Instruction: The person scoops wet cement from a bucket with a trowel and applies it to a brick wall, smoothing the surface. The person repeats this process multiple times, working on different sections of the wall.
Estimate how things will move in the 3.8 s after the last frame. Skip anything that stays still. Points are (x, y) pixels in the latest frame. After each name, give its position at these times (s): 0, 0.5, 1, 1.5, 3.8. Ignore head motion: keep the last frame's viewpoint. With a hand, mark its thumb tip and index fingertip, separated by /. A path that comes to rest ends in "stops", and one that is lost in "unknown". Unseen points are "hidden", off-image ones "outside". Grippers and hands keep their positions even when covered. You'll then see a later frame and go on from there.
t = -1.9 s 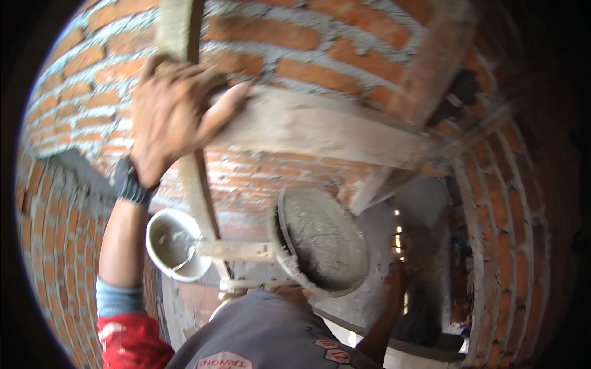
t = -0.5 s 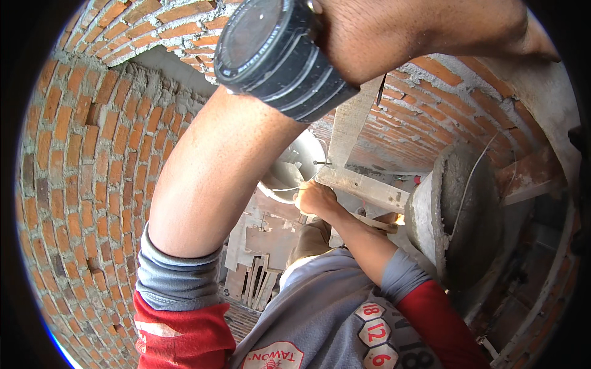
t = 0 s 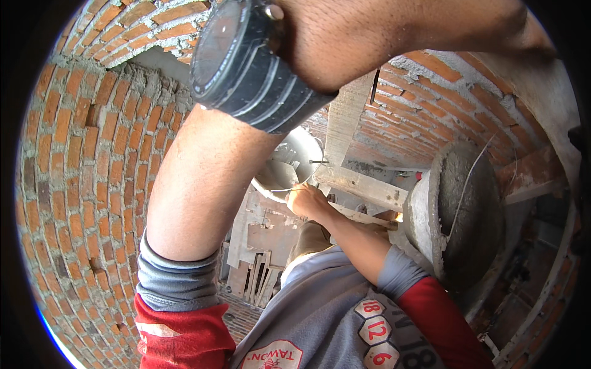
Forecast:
steel trowel with wooden handle: (280, 177) (275, 170) (296, 181) (331, 234) (294, 176)
right hand: (291, 200)/(291, 198) (280, 194)/(289, 202) (321, 215)/(326, 212) (365, 277)/(374, 275) (298, 200)/(300, 201)

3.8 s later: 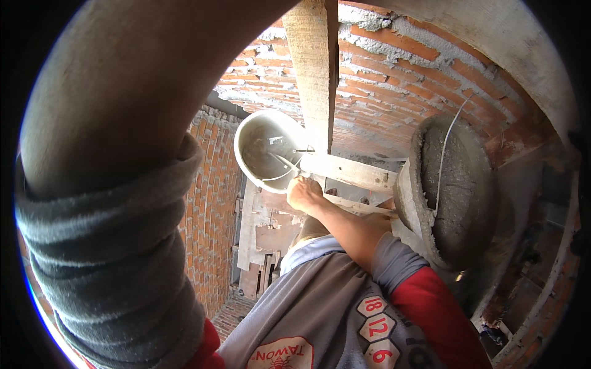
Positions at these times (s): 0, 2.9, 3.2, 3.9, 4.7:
steel trowel with wooden handle: (288, 170) (324, 203) (336, 221) hidden (565, 178)
right hand: (293, 193)/(296, 194) (352, 232)/(360, 233) (377, 288)/(368, 285) unknown

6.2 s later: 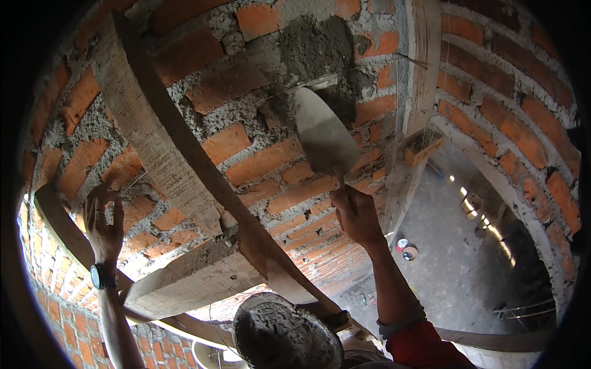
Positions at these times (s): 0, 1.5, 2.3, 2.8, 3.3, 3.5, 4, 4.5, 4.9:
steel trowel with wooden handle: (325, 135) (355, 101) (296, 123) (370, 181) (361, 107) (357, 101) (361, 144) (387, 186) (354, 125)
right hand: (337, 190)/(337, 203) (349, 156)/(341, 179) (315, 186)/(320, 202) (354, 215)/(354, 221) (354, 163)/(353, 168) (350, 157)/(351, 161) (346, 197)/(352, 199) (361, 222)/(366, 221) (356, 186)/(352, 189)

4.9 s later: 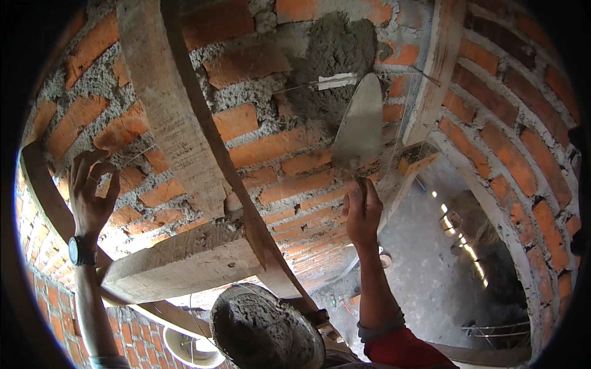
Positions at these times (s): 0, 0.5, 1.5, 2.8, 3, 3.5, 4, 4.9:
steel trowel with wooden handle: (360, 127) (344, 57) (437, 89) (351, 124) (362, 115) (365, 125) (360, 107) (401, 126)
left hand: (107, 173)/(106, 170) (108, 174)/(107, 170) (111, 175)/(106, 170) (98, 167)/(98, 159) (98, 166)/(98, 159) (105, 172)/(102, 165) stops
right hand: (353, 186)/(348, 188) (275, 108)/(274, 113) (388, 111)/(378, 123) (353, 166)/(355, 164) (358, 158)/(358, 156) (358, 168)/(358, 165) (373, 151)/(372, 150) (389, 170)/(387, 173)

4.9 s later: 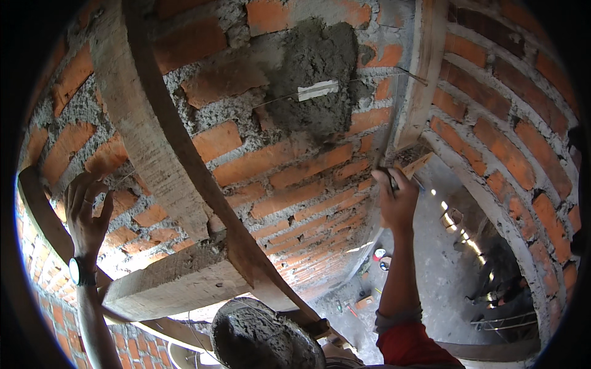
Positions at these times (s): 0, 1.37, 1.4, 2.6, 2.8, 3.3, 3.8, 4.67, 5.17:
steel trowel with wooden handle: (390, 129) (363, 131) (359, 131) (341, 133) (356, 137) (353, 136) (345, 135) (361, 129) (365, 129)
left hand: (103, 194)/(99, 186) (90, 196)/(90, 188) (90, 196)/(90, 188) (84, 194)/(84, 183) (86, 196)/(86, 183) (95, 197)/(93, 185) stops
right hand: (380, 176)/(379, 178) (338, 196)/(334, 183) (334, 198)/(330, 186) (338, 200)/(335, 193) (346, 198)/(342, 195) (329, 209)/(339, 192) (326, 204)/(336, 187) (336, 196)/(348, 185) (337, 194)/(348, 188)

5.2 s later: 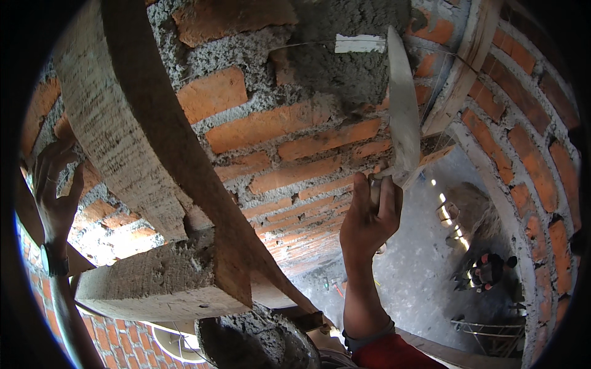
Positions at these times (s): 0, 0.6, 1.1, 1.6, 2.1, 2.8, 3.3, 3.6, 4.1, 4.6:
steel trowel with wooden handle: (404, 106) (376, 121) (373, 127) (367, 120) (360, 114) (367, 116) (367, 128) (372, 134) (340, 107) (370, 100)
left hand: (69, 167)/(67, 157) (273, 63)/(309, 32) (353, 39)/(378, 28) (343, 42)/(363, 28) (342, 39)/(358, 25) (350, 35)/(366, 23) (293, 35)/(299, 5) (286, 42)/(281, 17) (288, 27)/(279, 14) (292, 20)/(278, 17)
right hand: (360, 178)/(372, 172) (328, 194)/(350, 178) (334, 201)/(355, 186) (333, 198)/(356, 179) (330, 193)/(351, 177) (332, 195)/(357, 176) (334, 205)/(356, 188) (335, 206)/(350, 193) (353, 181)/(342, 181) (368, 162)/(355, 166)

